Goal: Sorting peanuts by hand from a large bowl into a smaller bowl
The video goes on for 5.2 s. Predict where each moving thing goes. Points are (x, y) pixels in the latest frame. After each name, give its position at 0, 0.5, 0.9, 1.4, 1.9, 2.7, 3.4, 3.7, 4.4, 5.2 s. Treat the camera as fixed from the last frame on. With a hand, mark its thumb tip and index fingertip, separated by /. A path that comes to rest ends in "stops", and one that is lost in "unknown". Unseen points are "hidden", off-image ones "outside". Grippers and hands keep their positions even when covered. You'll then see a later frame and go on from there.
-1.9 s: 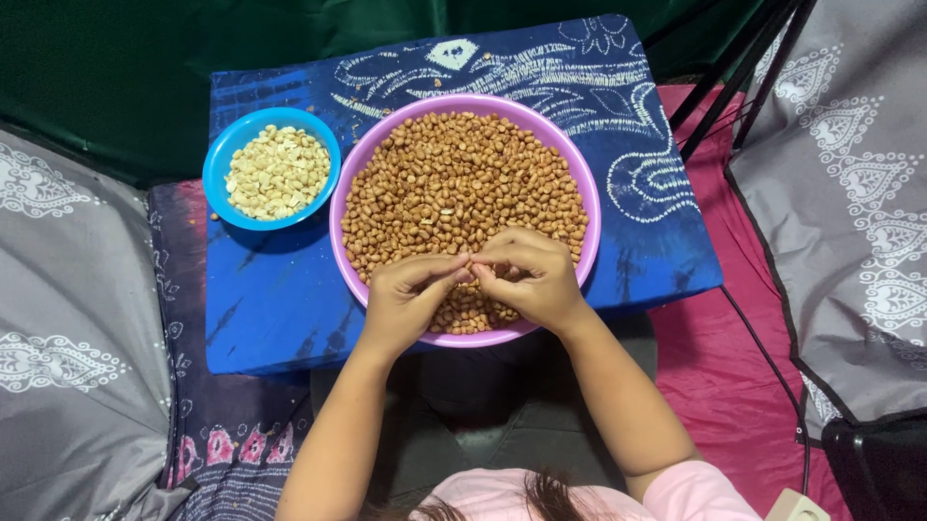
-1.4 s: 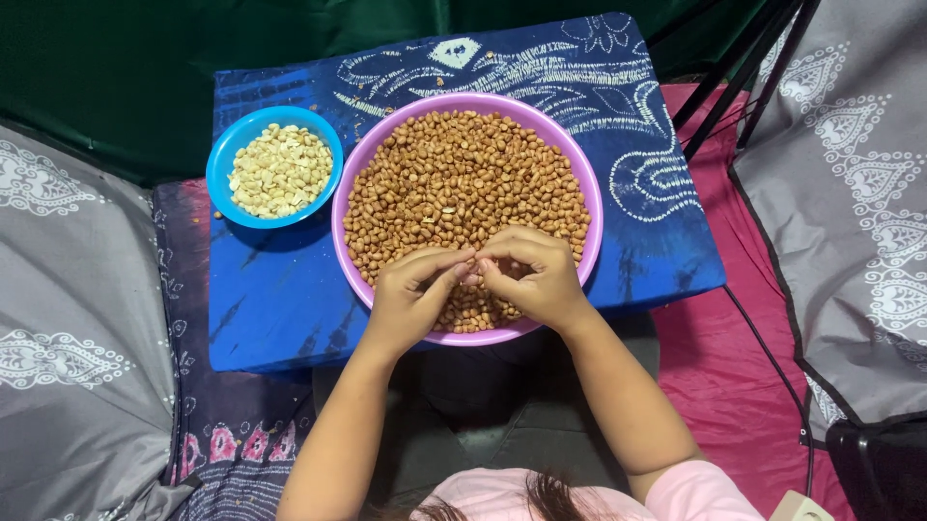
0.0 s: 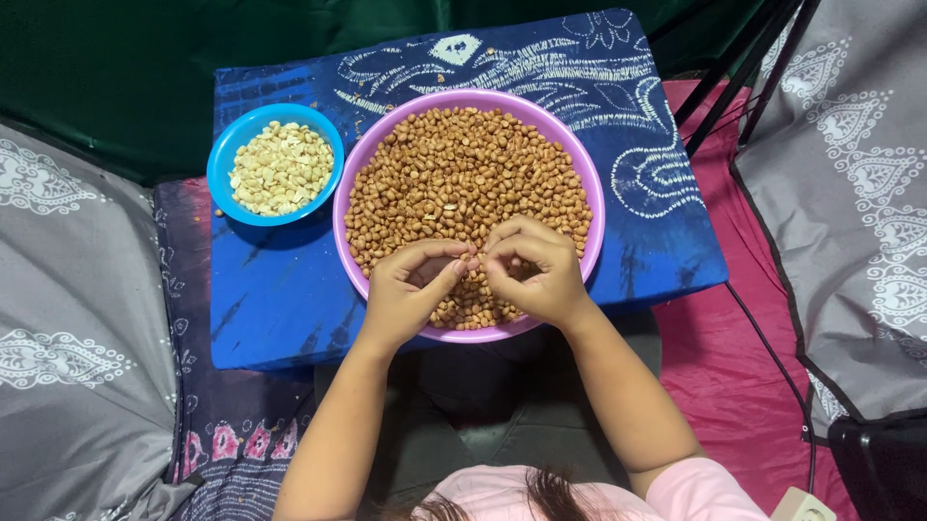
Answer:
left hand: (464, 263)/(467, 245) (470, 264)/(474, 248) (473, 271)/(470, 262) (473, 266)/(472, 255) (471, 261)/(481, 254) (476, 269)/(481, 262) (476, 270)/(480, 262) (468, 264)/(475, 254) (471, 265)/(475, 252) (476, 271)/(479, 263)
right hand: (487, 260)/(489, 268) (477, 256)/(475, 251) (476, 261)/(477, 262) (475, 262)/(475, 261) (477, 259)/(476, 260) (479, 256)/(478, 263) (477, 257)/(478, 262) (499, 244)/(484, 242) (477, 259)/(478, 250) (476, 259)/(479, 264)

